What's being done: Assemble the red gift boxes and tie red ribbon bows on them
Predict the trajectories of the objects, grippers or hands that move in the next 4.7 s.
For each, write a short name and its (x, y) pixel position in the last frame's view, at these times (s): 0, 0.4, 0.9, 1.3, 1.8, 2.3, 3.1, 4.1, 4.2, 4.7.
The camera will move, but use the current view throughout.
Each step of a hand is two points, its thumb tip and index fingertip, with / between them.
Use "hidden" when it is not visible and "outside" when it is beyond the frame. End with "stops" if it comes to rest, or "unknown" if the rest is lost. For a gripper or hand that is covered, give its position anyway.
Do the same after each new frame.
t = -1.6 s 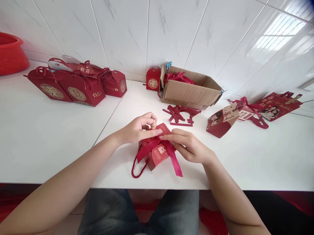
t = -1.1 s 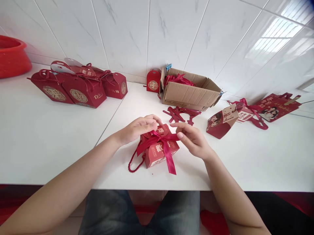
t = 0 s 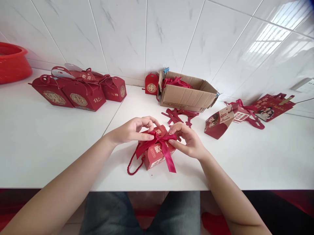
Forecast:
red gift box with ribbon bow: (158, 148) (158, 148) (158, 148) (158, 148) (157, 148) (157, 148) (155, 153) (158, 158) (157, 158) (161, 158)
left hand: (155, 137)/(148, 137) (154, 137)/(151, 139) (156, 136)/(149, 140) (159, 133)/(151, 138) (159, 129)/(150, 138) (159, 126)/(160, 137) (162, 128)/(159, 141) (159, 134)/(146, 144) (159, 134)/(145, 144) (158, 127)/(152, 144)
right hand: (170, 141)/(171, 136) (167, 143)/(167, 137) (166, 144)/(168, 140) (166, 144)/(168, 142) (166, 138)/(164, 129) (167, 143)/(160, 136) (167, 149)/(159, 146) (172, 149)/(161, 152) (173, 149)/(161, 152) (180, 131)/(174, 134)

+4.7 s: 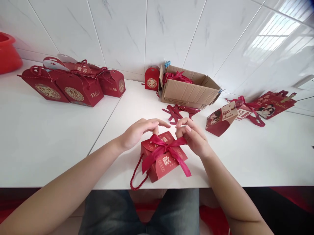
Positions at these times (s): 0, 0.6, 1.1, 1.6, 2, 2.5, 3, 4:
red gift box with ribbon bow: (163, 156) (164, 159) (165, 162) (163, 157) (163, 152) (163, 153) (164, 127) (218, 124)
left hand: (160, 124)/(153, 142) (169, 137)/(159, 149) (169, 143)/(157, 153) (167, 134)/(159, 147) (162, 122)/(152, 141) (149, 155)/(169, 124) (156, 142)/(160, 110) (161, 144)/(160, 118)
right hand: (183, 129)/(176, 132) (174, 145)/(167, 154) (174, 150)/(174, 162) (178, 142)/(169, 146) (181, 131)/(171, 128) (193, 117)/(182, 120) (191, 116)/(184, 110) (216, 129)/(233, 123)

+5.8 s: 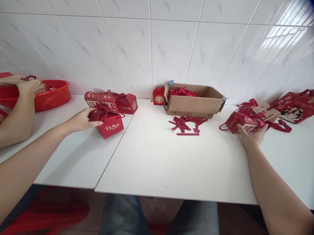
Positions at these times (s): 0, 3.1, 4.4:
open red gift box with gold emblem: (158, 95) (154, 82) (215, 118)
red gift box with gold emblem: (110, 123) (156, 120) (156, 120)
red gift box with gold emblem: (96, 116) (157, 105) (157, 105)
left hand: (107, 119)/(101, 111) (151, 78)/(148, 76) (125, 96)/(115, 94)
right hand: (234, 128)/(268, 125) (232, 123)/(266, 122) (208, 125)/(233, 112)

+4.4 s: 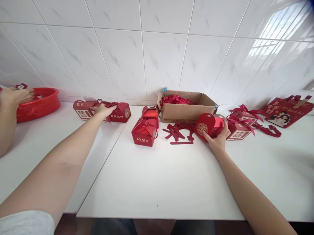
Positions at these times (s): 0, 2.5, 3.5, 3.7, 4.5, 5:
red gift box with gold emblem: (119, 112) (128, 122) stops
red gift box with double-happiness label: (82, 110) hidden (99, 131) (102, 141) (140, 159) (147, 136)

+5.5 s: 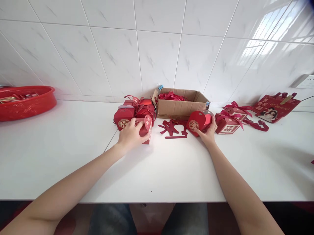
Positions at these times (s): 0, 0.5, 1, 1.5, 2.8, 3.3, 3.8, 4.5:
open red gift box with gold emblem: (199, 123) (199, 123) (199, 122) (195, 124) (147, 138) stops
red gift box with double-happiness label: (142, 130) (129, 134) (135, 124) (133, 122) stops
red satin ribbon: hidden hidden hidden hidden (173, 96) (187, 70) (218, 15) (216, 25)
left hand: (148, 133)/(144, 124) (128, 137)/(133, 124) (134, 126)/(136, 118) (132, 123)/(119, 105) (149, 154)/(143, 130) (149, 149)/(144, 129) (152, 151)/(144, 128) (153, 152)/(141, 128)
right hand: (194, 129)/(213, 116) (194, 129)/(212, 115) (193, 130)/(212, 115) (190, 132)/(207, 115) (170, 92)/(173, 92) unknown

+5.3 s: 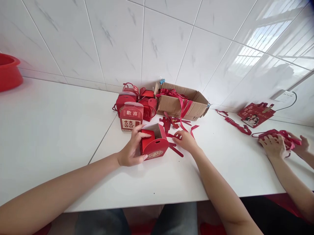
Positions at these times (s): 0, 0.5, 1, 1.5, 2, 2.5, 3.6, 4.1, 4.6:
open red gift box with gold emblem: (154, 143) (156, 154) (156, 158) (156, 150) (155, 149) (151, 142) (153, 144) (151, 145) (157, 144)
red satin ribbon: (181, 135) (179, 131) (185, 136) (169, 142) (177, 134) (177, 139) (172, 142) (171, 141) (170, 133)
left hand: (146, 155)/(151, 137) (145, 172)/(145, 149) (143, 176)/(146, 153) (146, 160)/(154, 149) (148, 149)/(157, 145) (147, 142)/(151, 136) (157, 133)/(161, 135) (157, 130)/(156, 133) (155, 98)/(158, 106)
right hand: (175, 138)/(174, 137) (180, 131)/(178, 132) (181, 131)/(178, 130) (170, 142)/(182, 153) (180, 132)/(176, 144) (182, 140)/(183, 153) (177, 142)/(176, 153) (173, 139)/(171, 152) (174, 110)/(162, 107)

